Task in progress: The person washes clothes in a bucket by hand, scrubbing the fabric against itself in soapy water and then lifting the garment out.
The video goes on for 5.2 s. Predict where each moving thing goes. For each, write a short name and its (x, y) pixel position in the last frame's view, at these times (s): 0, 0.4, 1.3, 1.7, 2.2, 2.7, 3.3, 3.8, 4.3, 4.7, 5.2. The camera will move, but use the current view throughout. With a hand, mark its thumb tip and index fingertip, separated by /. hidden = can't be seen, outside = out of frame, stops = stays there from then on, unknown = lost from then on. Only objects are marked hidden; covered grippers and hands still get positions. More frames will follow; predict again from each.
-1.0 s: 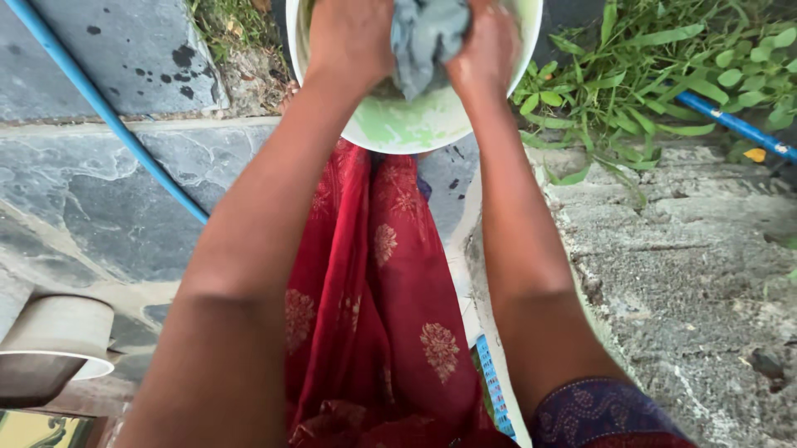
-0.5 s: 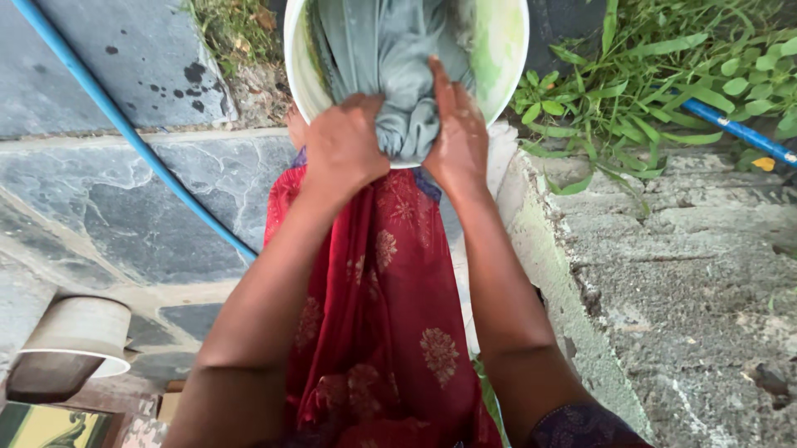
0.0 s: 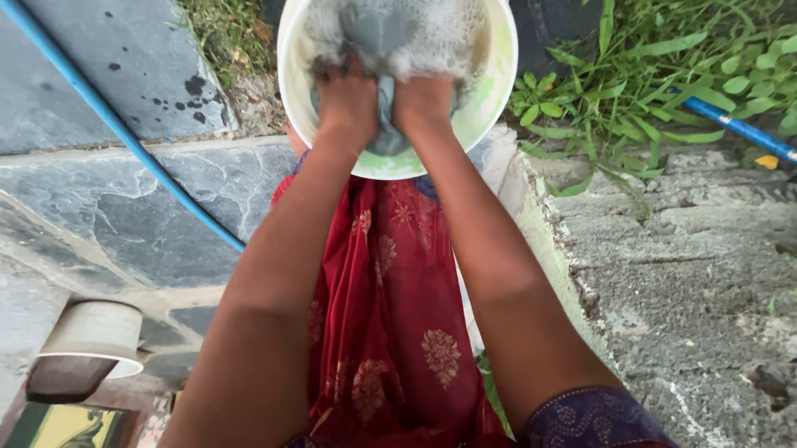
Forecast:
grey-green garment: (381, 68) (399, 88) (404, 133) (402, 92) (389, 67) (380, 79) (367, 99) (389, 150) (477, 398) outside outside
left hand: (363, 112)/(362, 92) (377, 68)/(373, 59) (374, 210)/(381, 179) (380, 170)/(382, 116) (375, 110)/(368, 58) (366, 103)/(364, 105) (332, 178)/(345, 137) (363, 263)/(377, 217) outside/(484, 447) outside outside
right hand: (404, 91)/(403, 71) (408, 57)/(406, 50) (454, 185)/(461, 160) (421, 142)/(444, 99) (397, 99)/(410, 73) (400, 91)/(409, 74) (409, 160)/(407, 121) (449, 221)/(452, 188) (663, 306)/(609, 212) (691, 230)/(525, 144) unknown

